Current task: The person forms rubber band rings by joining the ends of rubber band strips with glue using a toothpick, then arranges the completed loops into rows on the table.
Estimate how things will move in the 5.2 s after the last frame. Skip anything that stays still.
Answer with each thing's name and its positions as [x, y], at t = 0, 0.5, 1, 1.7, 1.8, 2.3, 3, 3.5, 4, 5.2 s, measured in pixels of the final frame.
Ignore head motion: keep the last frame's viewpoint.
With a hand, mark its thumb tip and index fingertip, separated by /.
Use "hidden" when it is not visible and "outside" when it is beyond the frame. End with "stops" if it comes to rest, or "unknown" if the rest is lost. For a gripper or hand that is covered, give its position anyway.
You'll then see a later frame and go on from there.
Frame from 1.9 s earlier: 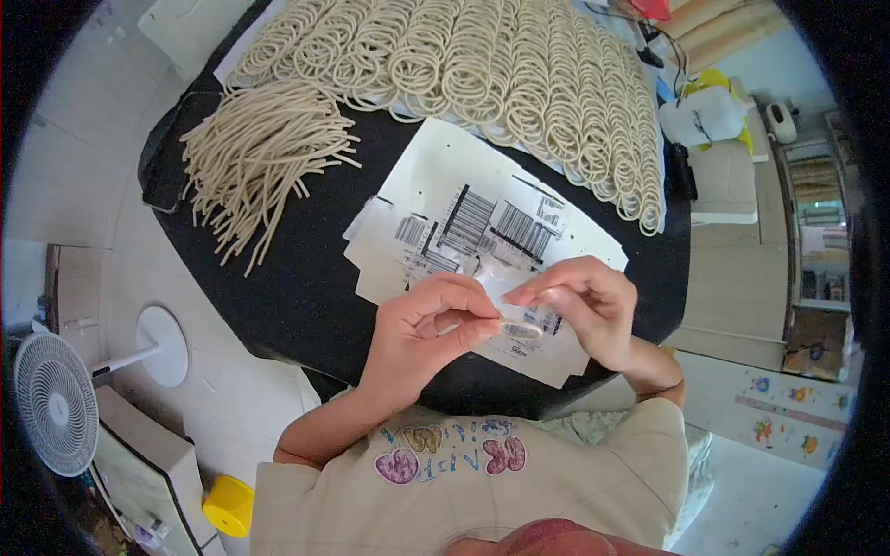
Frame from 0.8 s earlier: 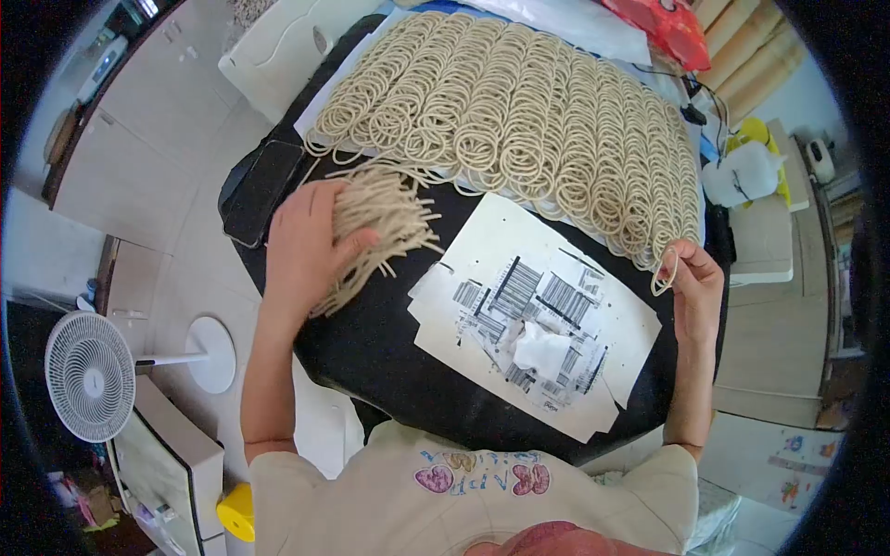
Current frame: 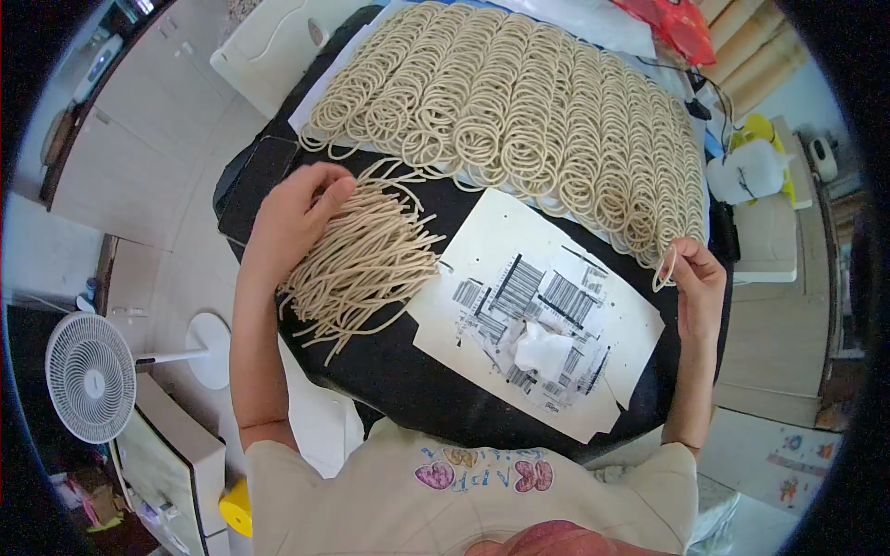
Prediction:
beige rubber band ring: [665, 270] [711, 173] [687, 121] hidden hidden hidden hidden hidden hidden hidden
beige rubber band strip: hidden hidden [318, 199] [321, 194] [323, 195] [290, 270] [547, 383] [560, 382] [559, 377] [554, 378]
left hand: [348, 184]/[337, 173] [318, 183]/[302, 173] [298, 193]/[293, 187] [305, 193]/[300, 176] [311, 196]/[305, 184] [284, 219]/[279, 210] [500, 365]/[494, 335] [524, 384]/[526, 372] stops
right hand: [671, 255]/[670, 248] [718, 170]/[714, 170] [692, 114]/[694, 117] [693, 136]/[687, 138] [680, 173]/[674, 174] [619, 334]/[613, 317] [608, 400]/[600, 386] [581, 371]/[581, 360] [568, 370]/[568, 357] [563, 367]/[561, 357]

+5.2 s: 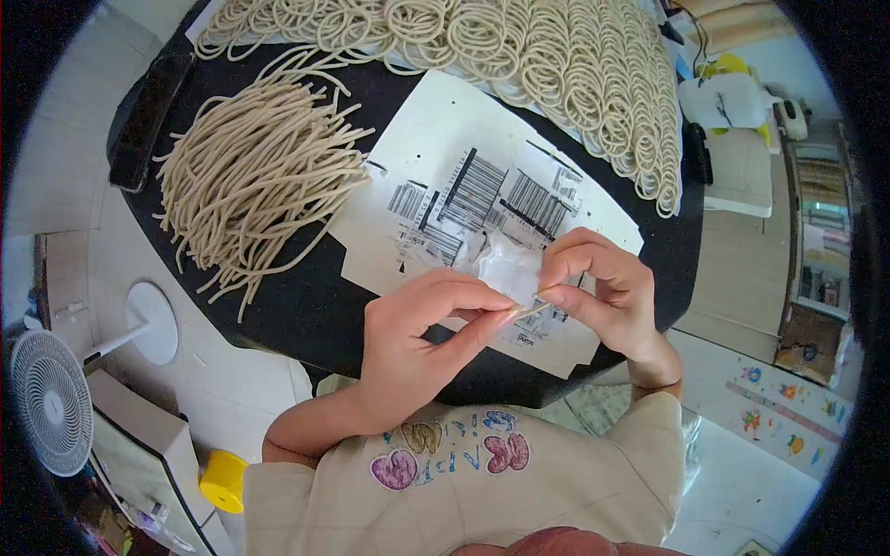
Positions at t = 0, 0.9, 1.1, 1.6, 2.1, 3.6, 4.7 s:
beige rubber band strip: [538, 309] [530, 325] [529, 326] [527, 317] [526, 311] [688, 33] [674, 30]
left hand: [501, 316]/[504, 299] [502, 314]/[505, 295] [501, 313]/[504, 295] [496, 313]/[502, 295] [493, 309]/[501, 293] [225, 94]/[222, 73] [179, 88]/[185, 72]
right hand: [547, 293]/[544, 280] [549, 302]/[532, 287] [547, 302]/[531, 289] [545, 303]/[527, 289] [543, 305]/[527, 291] [699, 43]/[697, 47] [673, 27]/[674, 29]

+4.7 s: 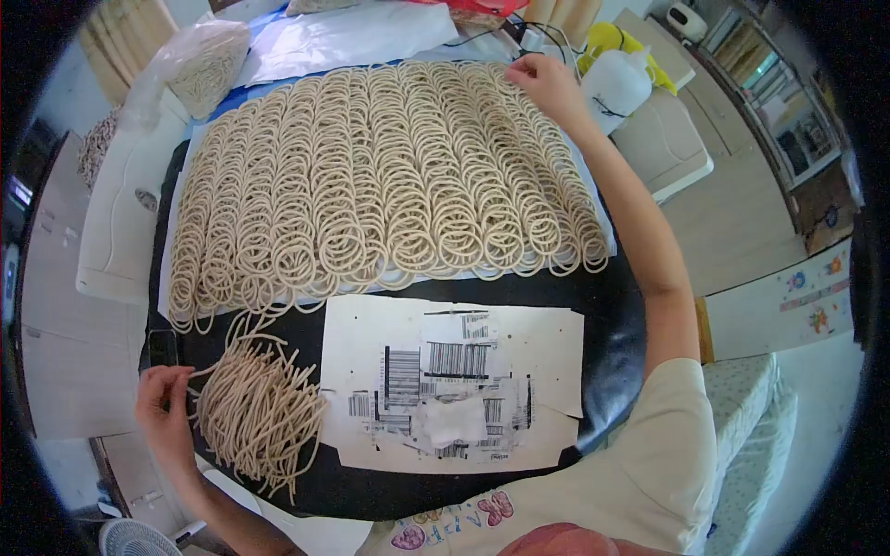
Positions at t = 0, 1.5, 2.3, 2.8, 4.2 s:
beige rubber band strip: [206, 370] [415, 476] [485, 437] [464, 458] [469, 443]
left hand: [180, 379]/[178, 368] [398, 474]/[404, 456] [444, 461]/[442, 453] [435, 468]/[427, 452] [448, 464]/[443, 458]
right hand: [508, 76]/[513, 73] [465, 478]/[451, 469] [485, 430]/[476, 423] [494, 447]/[472, 427] [484, 426]/[470, 421]

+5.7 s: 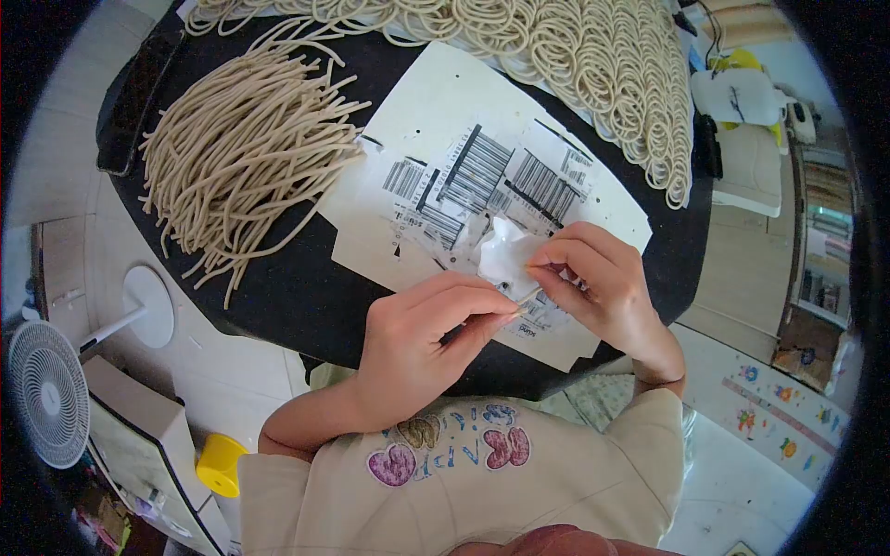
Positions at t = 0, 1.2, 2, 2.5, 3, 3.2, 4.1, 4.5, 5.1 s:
beige rubber band strip: [535, 295] [542, 316] [538, 316] [536, 310] [533, 310] [530, 311] [533, 317] [549, 358] [743, 88]
left hand: [501, 316]/[506, 302] [504, 319]/[511, 301] [502, 316]/[509, 301] [502, 313]/[509, 296] [498, 305]/[507, 288] [497, 303]/[505, 284] [502, 310]/[511, 292] [504, 350]/[506, 329] [311, 163]/[310, 113]
right hand: [541, 278]/[546, 258] [560, 299]/[538, 285] [558, 302]/[538, 285] [556, 299]/[530, 283] [549, 289]/[529, 276] [545, 290]/[527, 281] [558, 306]/[544, 286] [534, 324]/[520, 310] [754, 96]/[747, 91]

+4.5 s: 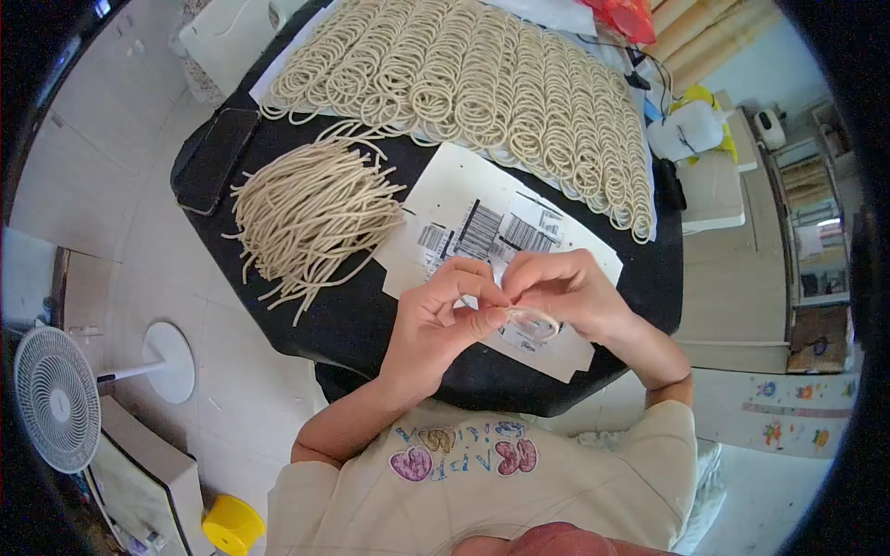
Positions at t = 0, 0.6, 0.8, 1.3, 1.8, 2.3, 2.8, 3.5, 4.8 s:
beige rubber band strip: [533, 324] [659, 125] [652, 98] [627, 91] [624, 89] hidden hidden hidden hidden
beige rubber band strip: hidden hidden hidden hidden hidden [350, 215] [439, 285] [547, 319] [527, 302]
left hand: [502, 320]/[501, 304] [381, 217]/[383, 186] [378, 219]/[376, 193] [378, 211]/[372, 200] [378, 207]/[371, 196] [323, 203]/[323, 193] [416, 256]/[401, 252] [514, 308]/[520, 293] [504, 312]/[504, 300]
right hand: [520, 305]/[510, 297] [667, 128]/[665, 126] [664, 101]/[665, 100] [629, 90]/[632, 93] [631, 87]/[634, 88] [579, 175]/[576, 162] [474, 309]/[454, 198] [571, 310]/[559, 293] [535, 299]/[532, 281]

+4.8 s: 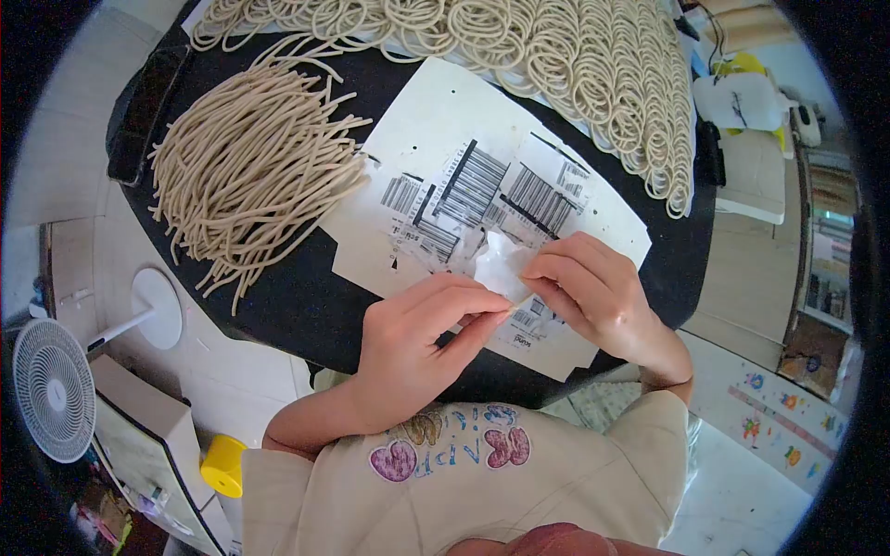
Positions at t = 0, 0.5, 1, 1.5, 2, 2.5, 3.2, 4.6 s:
beige rubber band strip: [530, 300] [532, 309] [528, 325] [527, 329] [526, 329] [522, 328] [536, 358] [673, 34]
left hand: [497, 314]/[498, 302] [498, 316]/[499, 302] [496, 309]/[501, 291] [494, 309]/[501, 287] [493, 309]/[501, 288] [495, 308]/[501, 288] [506, 337]/[513, 317] [328, 183]/[320, 158]
right hand: [542, 289]/[541, 271] [547, 292]/[549, 273] [552, 303]/[536, 284] [550, 306]/[537, 287] [552, 307]/[538, 288] [547, 302]/[534, 281] [564, 314]/[563, 283] [682, 36]/[685, 42]

